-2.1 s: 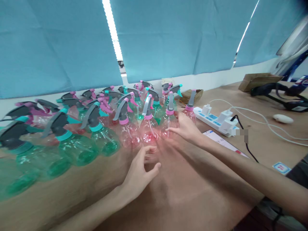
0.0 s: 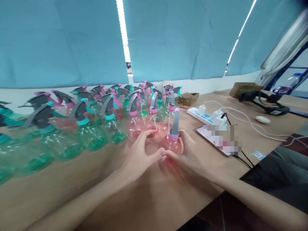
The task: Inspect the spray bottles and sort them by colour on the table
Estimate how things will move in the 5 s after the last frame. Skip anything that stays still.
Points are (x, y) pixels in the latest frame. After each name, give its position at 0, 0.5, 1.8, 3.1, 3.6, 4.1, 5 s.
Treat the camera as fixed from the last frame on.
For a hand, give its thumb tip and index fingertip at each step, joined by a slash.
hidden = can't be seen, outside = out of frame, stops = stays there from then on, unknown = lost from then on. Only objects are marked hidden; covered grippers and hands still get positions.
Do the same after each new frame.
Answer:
pink spray bottle with grey trigger head: (173, 142) (104, 168) (90, 171) (90, 169) hidden hidden (90, 166)
left hand: (163, 147)/(156, 134) (119, 151)/(120, 133) (105, 158)/(104, 158) (105, 157)/(104, 153) unknown
right hand: (164, 151)/(172, 139) (91, 204)/(99, 169) (134, 174)/(129, 153) (136, 170)/(132, 153) stops

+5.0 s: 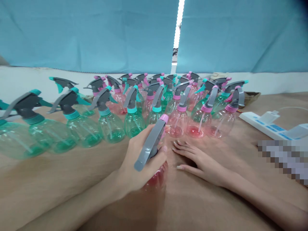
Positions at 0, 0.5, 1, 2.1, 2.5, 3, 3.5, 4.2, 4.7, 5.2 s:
left hand: (163, 148)/(164, 143) (162, 148)/(162, 144) (159, 149)/(156, 150) (161, 145)/(162, 140) (163, 146)/(163, 141) (161, 145)/(162, 141) (159, 147)/(159, 147) (160, 147)/(159, 145) (159, 145)/(163, 139) (161, 144)/(162, 140)

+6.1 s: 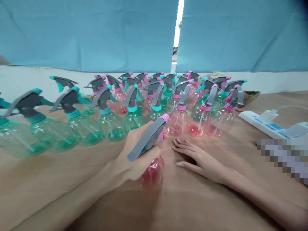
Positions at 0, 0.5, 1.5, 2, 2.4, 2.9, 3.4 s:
pink spray bottle with grey trigger head: (151, 158) (151, 155) (230, 147) (262, 128) (250, 114) (244, 113) (250, 115)
left hand: (155, 147)/(150, 147) (157, 144)/(159, 141) (253, 133)/(241, 119) (246, 150)/(238, 133) (227, 147)/(225, 140) (220, 146)/(218, 141) (186, 147)/(187, 144)
right hand: (178, 166)/(171, 148) (178, 166)/(171, 147) (222, 176)/(218, 141) (257, 139)/(255, 124) (247, 122)/(246, 108) (242, 120)/(240, 105) (238, 149)/(244, 123)

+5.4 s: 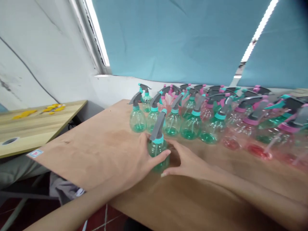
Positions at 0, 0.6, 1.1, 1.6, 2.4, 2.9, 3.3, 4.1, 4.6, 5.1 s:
green spray bottle with grey trigger head: (158, 146) (215, 149) (218, 146) (217, 145) (217, 143) (216, 143) (216, 143) (216, 143) (214, 140) (216, 139)
left hand: (168, 152)/(155, 138) (230, 156)/(213, 134) (232, 136)/(230, 122) unknown
right hand: (163, 174)/(162, 139) (209, 174)/(205, 138) (212, 172)/(204, 139) (221, 172)/(210, 151) (220, 168)/(209, 150) (221, 167)/(210, 149) unknown

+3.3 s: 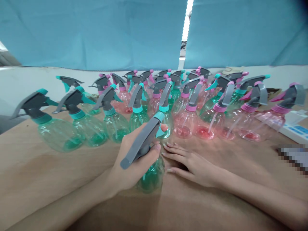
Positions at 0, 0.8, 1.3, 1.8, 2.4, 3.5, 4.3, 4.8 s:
green spray bottle with grey trigger head: (149, 160) (149, 159) (147, 155) (146, 156) (147, 152) stops
left hand: (159, 146)/(166, 130) (160, 144)/(166, 129) (157, 143)/(163, 129) (154, 143)/(158, 139) (153, 140)/(160, 122) (153, 140)/(161, 124) (152, 141)/(159, 136) (151, 140)/(159, 125)

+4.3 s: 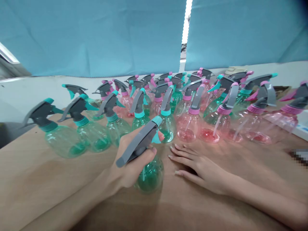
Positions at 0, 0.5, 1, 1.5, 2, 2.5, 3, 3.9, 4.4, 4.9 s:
left hand: (154, 147)/(161, 142) (154, 147)/(161, 131) (155, 146)/(160, 128) (155, 146)/(160, 128) (154, 144)/(160, 128) (151, 145)/(156, 140) (152, 143)/(158, 128) stops

